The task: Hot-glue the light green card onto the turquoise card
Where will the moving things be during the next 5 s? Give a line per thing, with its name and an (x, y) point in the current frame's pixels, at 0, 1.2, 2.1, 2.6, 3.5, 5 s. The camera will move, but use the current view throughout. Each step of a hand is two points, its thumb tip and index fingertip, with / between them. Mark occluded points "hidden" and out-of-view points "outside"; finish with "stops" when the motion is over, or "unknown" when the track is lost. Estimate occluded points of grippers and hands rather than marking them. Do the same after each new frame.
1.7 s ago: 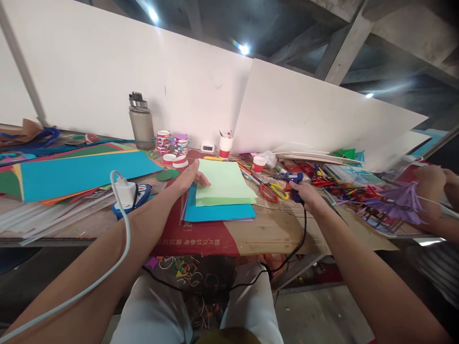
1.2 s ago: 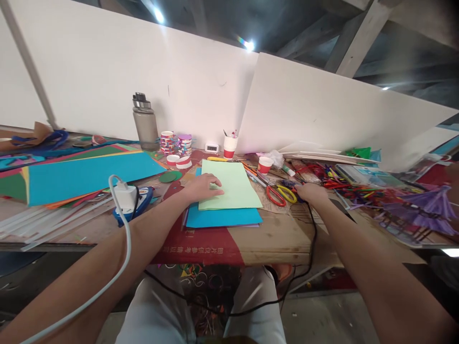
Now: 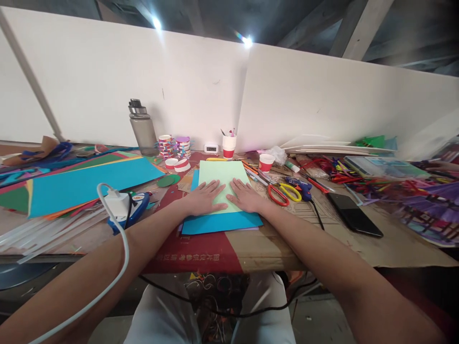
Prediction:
right hand: (226, 195)/(231, 183) (229, 200)/(234, 186) (221, 197)/(226, 183) (224, 198)/(225, 183) (226, 194)/(233, 182) (298, 187)/(302, 188)

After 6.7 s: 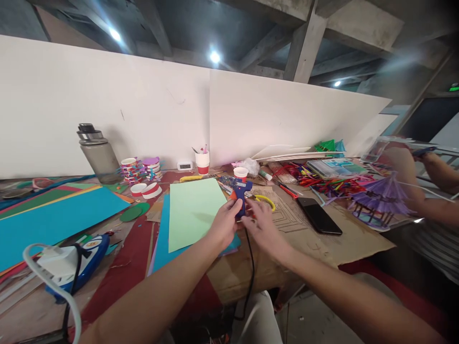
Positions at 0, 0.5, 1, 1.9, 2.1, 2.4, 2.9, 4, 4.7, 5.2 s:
blue hot glue gun: (240, 192) (238, 190) (234, 190) (232, 192) (227, 190) (227, 189) (228, 188) (229, 190) (233, 191) (256, 179)
long translucent glue stick: hidden hidden hidden (284, 169) (320, 187) (313, 186) (313, 185) (289, 196) (277, 201) (301, 189)
left hand: (246, 199)/(247, 202) (245, 199)/(244, 206) (243, 200)/(245, 204) (238, 199)/(242, 200) (232, 196)/(238, 198) (233, 196)/(238, 198) (234, 196)/(239, 198) (239, 199)/(239, 200) (227, 194)/(238, 193) (239, 199)/(244, 208)

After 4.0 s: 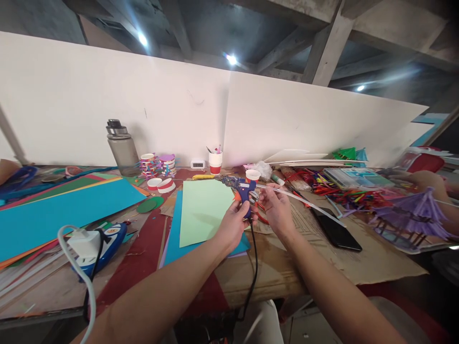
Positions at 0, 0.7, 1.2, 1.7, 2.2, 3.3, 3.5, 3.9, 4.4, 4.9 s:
blue hot glue gun: (243, 191) (247, 193) (270, 182) (275, 192) (279, 203) (279, 203) (279, 203) (279, 203) (277, 200) (265, 203)
long translucent glue stick: (307, 203) (293, 207) (319, 197) (322, 206) (325, 214) (325, 214) (325, 214) (325, 214) (325, 214) (318, 209)
left hand: (252, 201)/(252, 202) (240, 195)/(251, 194) (253, 201)/(256, 210) (246, 195)/(248, 202) (208, 216)/(210, 212) (197, 220)/(195, 218) (196, 223)/(196, 219) (197, 215)/(193, 215) (198, 214)/(192, 215) (199, 213)/(196, 211)
right hand: (268, 188)/(269, 188) (243, 203)/(243, 198) (270, 191)/(267, 192) unknown

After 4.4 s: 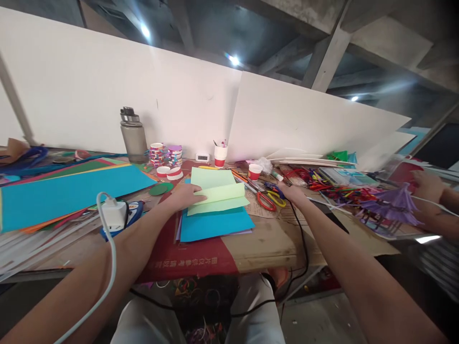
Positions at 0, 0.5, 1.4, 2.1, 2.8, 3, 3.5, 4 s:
blue hot glue gun: (277, 189) (267, 190) (244, 193) (232, 193) (249, 190) (251, 190) (236, 195) (232, 196)
long translucent glue stick: (323, 203) (317, 195) (302, 178) (302, 186) (302, 159) (299, 168) (299, 183) (299, 186)

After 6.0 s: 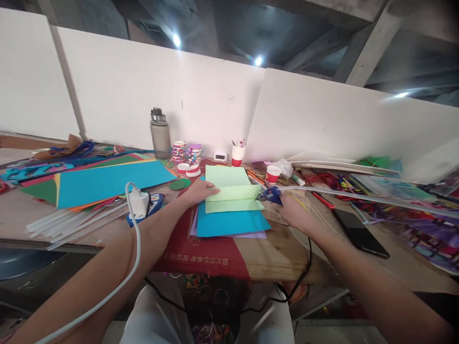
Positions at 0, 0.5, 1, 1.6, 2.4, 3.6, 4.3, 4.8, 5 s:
blue hot glue gun: (273, 195) (272, 195) (273, 194) (271, 194) (273, 196) (270, 191) (273, 193) (264, 192) (257, 191)
long translucent glue stick: (359, 196) (364, 204) (361, 194) (364, 197) (352, 216) (362, 164) (369, 170) (354, 161) (344, 166)
right hand: (270, 201)/(274, 200) (270, 202)/(272, 201) (272, 200)/(276, 200) (270, 200)/(274, 199) (271, 200)/(274, 196) (270, 197)/(275, 195) (272, 200)/(275, 199) (263, 199)/(265, 197) (258, 200)/(260, 198)

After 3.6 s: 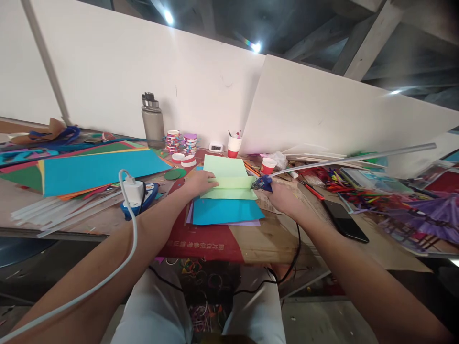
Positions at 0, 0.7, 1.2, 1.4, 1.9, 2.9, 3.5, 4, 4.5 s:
blue hot glue gun: (264, 183) (267, 185) (259, 184) (252, 183) (236, 184) (217, 182) (222, 185) (223, 183) (233, 185)
long translucent glue stick: (351, 159) (358, 164) (345, 155) (336, 160) (315, 163) (295, 156) (301, 155) (301, 155) (312, 159)
left hand: (218, 184)/(215, 182) (217, 182)/(213, 183) (216, 184)/(212, 185) (216, 183)/(212, 184) (214, 182)/(206, 186) stops
right hand: (265, 189)/(268, 187) (266, 192)/(269, 190) (257, 191)/(259, 189) (253, 192)/(255, 190) (237, 193)/(240, 192) (220, 193)/(222, 190) (224, 194)/(226, 192) (225, 193)/(226, 190) (234, 194)/(237, 191)

